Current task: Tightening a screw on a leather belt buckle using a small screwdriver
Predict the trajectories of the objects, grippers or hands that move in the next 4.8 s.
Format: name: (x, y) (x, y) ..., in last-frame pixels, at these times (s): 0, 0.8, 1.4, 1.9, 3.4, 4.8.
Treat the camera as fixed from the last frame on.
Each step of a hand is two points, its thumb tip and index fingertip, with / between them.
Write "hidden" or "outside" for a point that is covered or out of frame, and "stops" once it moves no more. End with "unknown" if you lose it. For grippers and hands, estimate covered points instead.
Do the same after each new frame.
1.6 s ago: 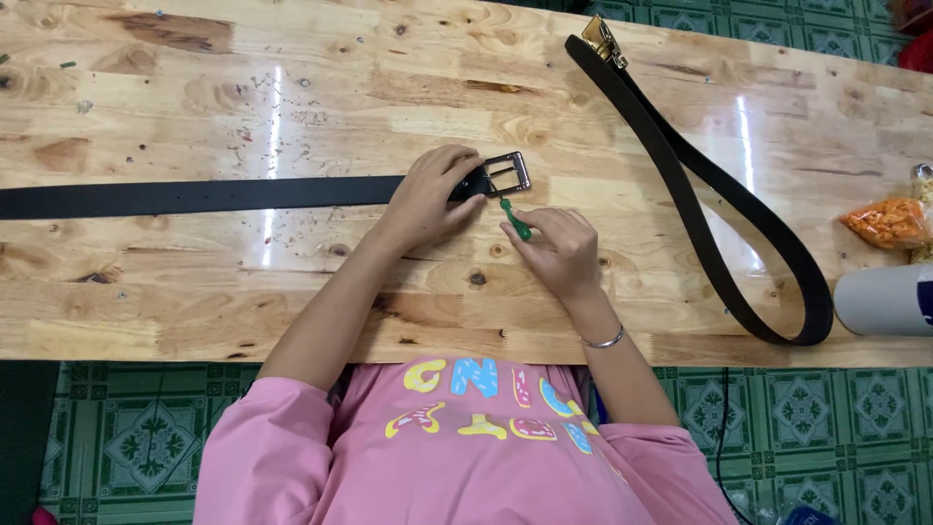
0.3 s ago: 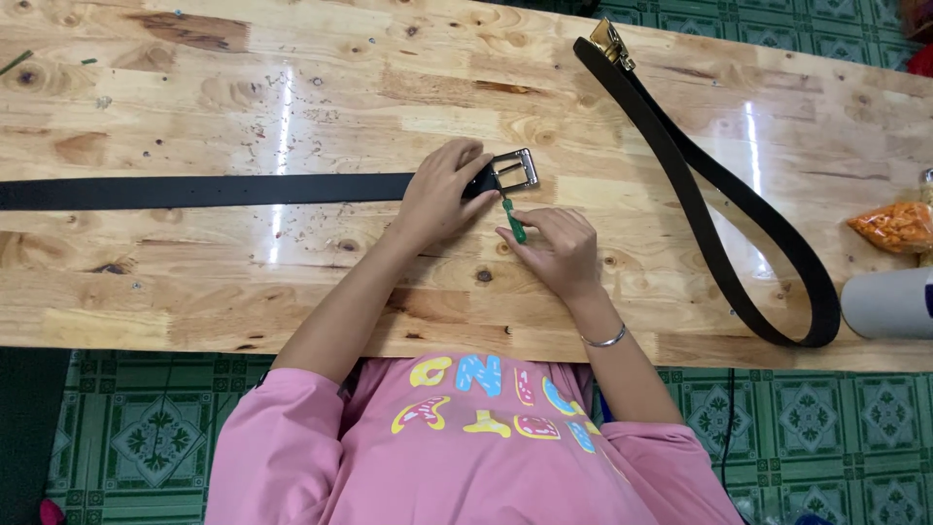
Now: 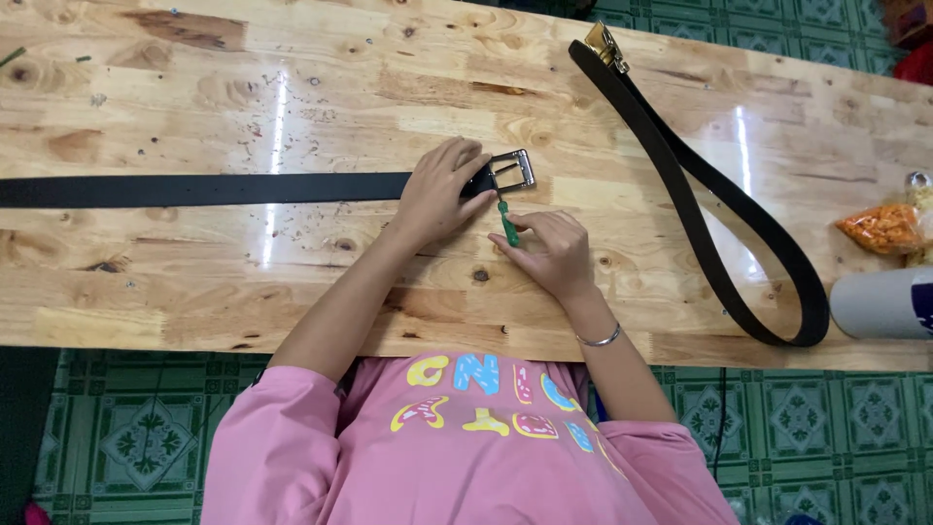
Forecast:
small green screwdriver: (507, 223) (529, 200) (544, 189) (554, 185) (547, 199) (542, 202)
left hand: (493, 197)/(489, 158) (493, 197)/(490, 155) (494, 194)/(490, 175) (494, 194)/(489, 174) (497, 190)/(500, 174) (491, 193)/(484, 173)
right hand: (494, 233)/(509, 216) (522, 202)/(525, 194) (538, 191)/(541, 185) (551, 186)/(555, 184) (541, 196)/(543, 194) (541, 204)/(543, 196)

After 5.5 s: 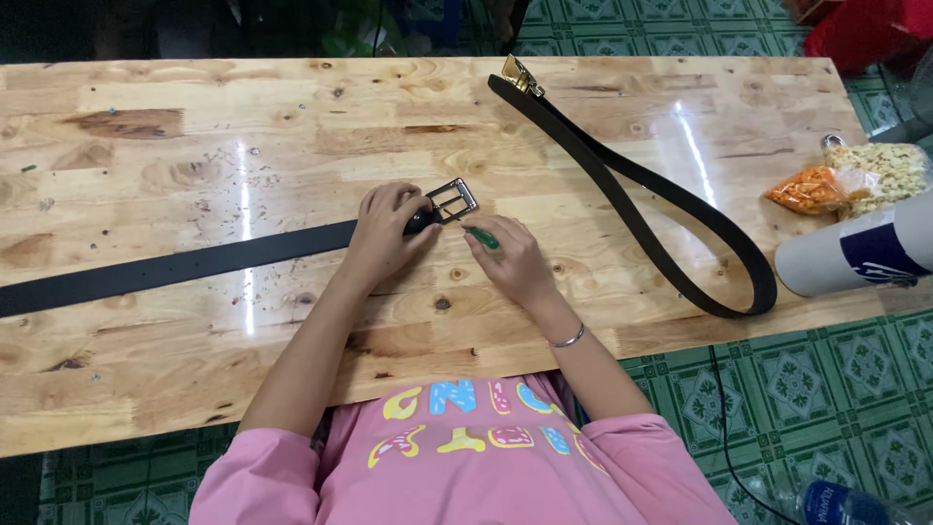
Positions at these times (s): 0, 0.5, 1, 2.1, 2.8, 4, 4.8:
small green screwdriver: (480, 235) (481, 233) (486, 228) (498, 218) (493, 253) (440, 242) (515, 180)
right hand: (463, 237)/(461, 225) (468, 236)/(466, 230) (473, 228)/(471, 226) (488, 215)/(489, 212) (477, 245)/(482, 257) (431, 261)/(452, 268) (517, 154)/(511, 174)

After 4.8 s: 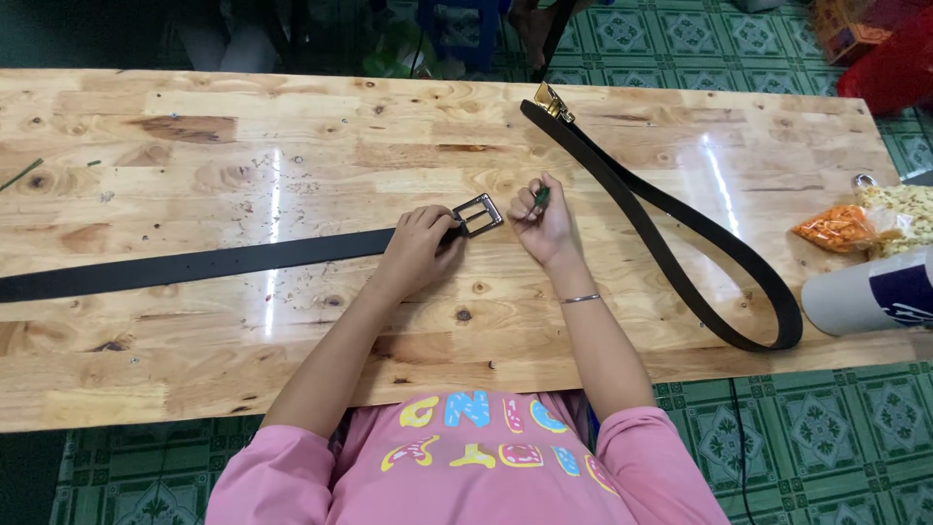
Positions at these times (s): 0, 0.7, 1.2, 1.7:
left hand: (459, 242)/(456, 229) (539, 314)/(551, 295) unknown

